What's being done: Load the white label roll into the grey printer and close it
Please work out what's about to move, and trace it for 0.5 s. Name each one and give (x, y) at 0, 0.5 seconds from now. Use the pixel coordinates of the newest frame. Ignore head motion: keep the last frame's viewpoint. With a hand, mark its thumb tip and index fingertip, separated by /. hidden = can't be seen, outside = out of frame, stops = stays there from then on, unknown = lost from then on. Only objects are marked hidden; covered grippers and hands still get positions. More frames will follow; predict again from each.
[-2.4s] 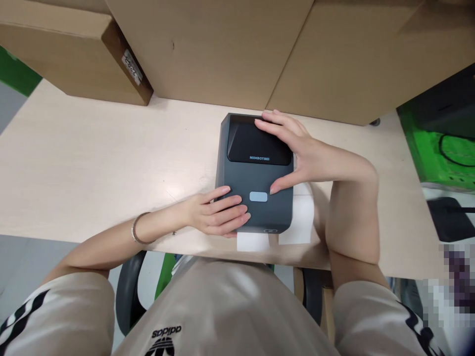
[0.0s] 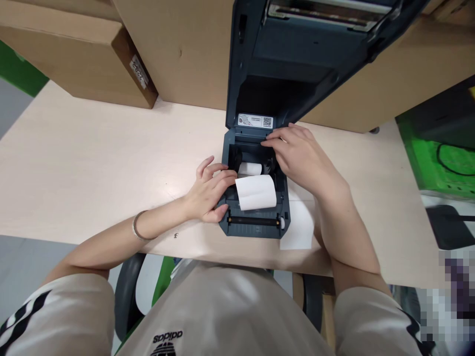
right hand: (276, 148)/(262, 149) (258, 169)/(249, 175)

